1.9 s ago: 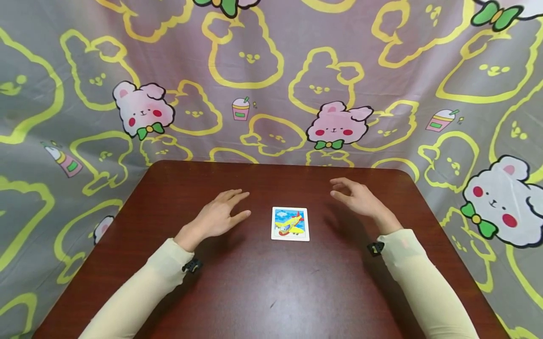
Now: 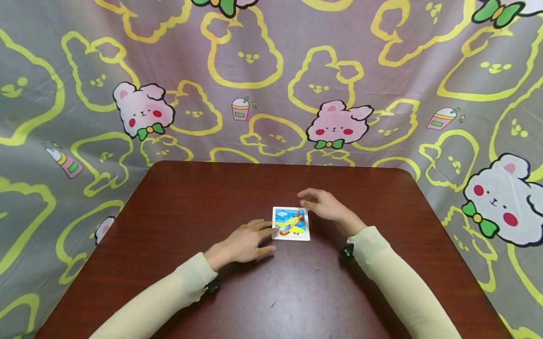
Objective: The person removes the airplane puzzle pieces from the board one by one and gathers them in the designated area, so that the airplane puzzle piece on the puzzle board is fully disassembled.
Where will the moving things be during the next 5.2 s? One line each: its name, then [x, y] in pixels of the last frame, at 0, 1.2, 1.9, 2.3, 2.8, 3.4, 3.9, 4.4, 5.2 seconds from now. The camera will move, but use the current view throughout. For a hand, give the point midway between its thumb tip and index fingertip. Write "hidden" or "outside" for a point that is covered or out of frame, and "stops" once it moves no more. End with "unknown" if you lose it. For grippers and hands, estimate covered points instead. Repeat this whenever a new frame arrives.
right hand: [299, 200] [286, 206] [284, 208] [283, 210] [283, 210] [283, 210] [283, 209] [282, 210] [289, 208]

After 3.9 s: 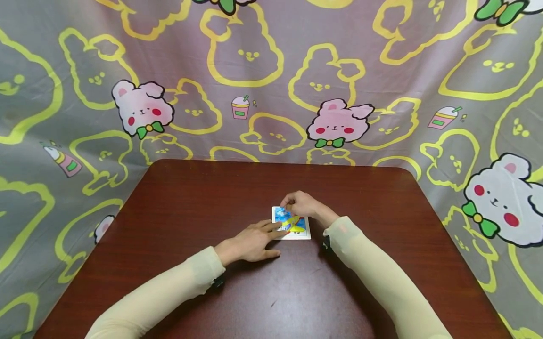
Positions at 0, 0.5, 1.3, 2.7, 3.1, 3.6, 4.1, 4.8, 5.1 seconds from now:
blue puzzle piece with white cloud: [281, 213] [281, 212] [287, 210] [317, 208] [319, 210] stops
right hand: [283, 209] [282, 210] [289, 207] [320, 206] [321, 208] [321, 209] [319, 206] [297, 206] [292, 207]

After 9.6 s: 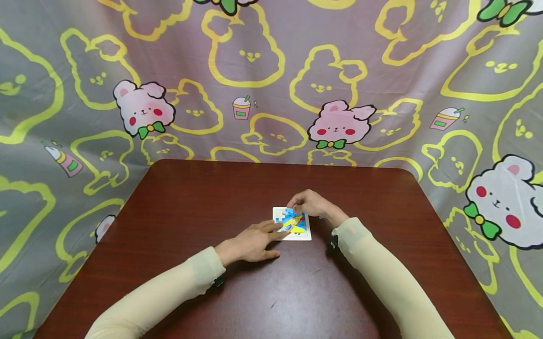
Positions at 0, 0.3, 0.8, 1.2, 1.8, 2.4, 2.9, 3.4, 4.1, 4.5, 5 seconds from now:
blue sky puzzle piece: [290, 213] [293, 212] [304, 209] [316, 207] [330, 207] [335, 210] [335, 211] [335, 214] [335, 214] hidden hidden
right hand: [291, 210] [292, 208] [304, 205] [316, 203] [330, 202] [336, 207] [336, 206] [324, 204] [305, 206] [297, 211] [294, 214]

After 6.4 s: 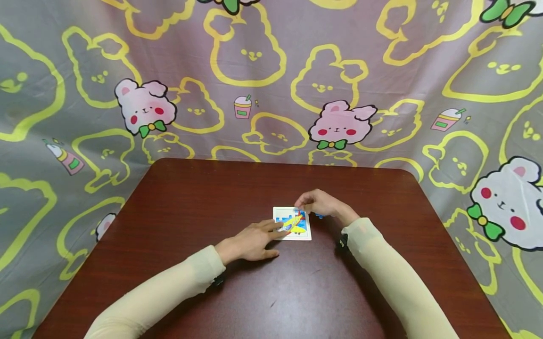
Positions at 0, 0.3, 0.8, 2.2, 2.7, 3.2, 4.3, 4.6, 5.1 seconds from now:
puzzle piece with red airplane tail: [300, 214] [300, 214] [300, 214] [299, 213] [299, 215] [299, 215] [300, 214] [304, 214] [315, 211]
right hand: [298, 209] [296, 214] [295, 213] [298, 211] [298, 214] [298, 217] [299, 213] [303, 211] [314, 207]

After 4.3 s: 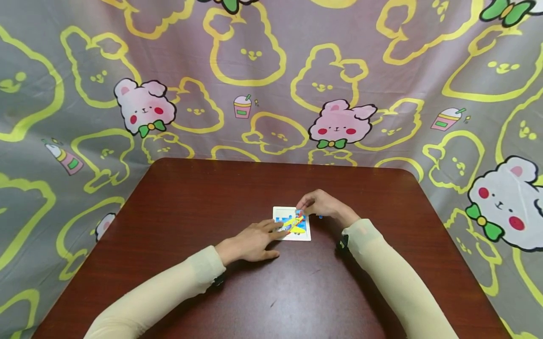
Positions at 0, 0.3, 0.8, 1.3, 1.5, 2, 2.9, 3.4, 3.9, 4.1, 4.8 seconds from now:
puzzle piece with red airplane tail: [300, 214] [303, 214] [315, 211] [331, 208] [336, 208] [346, 209] [353, 213] [353, 215] [353, 215] [353, 215] hidden
right hand: [299, 213] [303, 211] [314, 206] [330, 203] [335, 203] [346, 204] [353, 207] [345, 206] [333, 205] [327, 204] [304, 207]

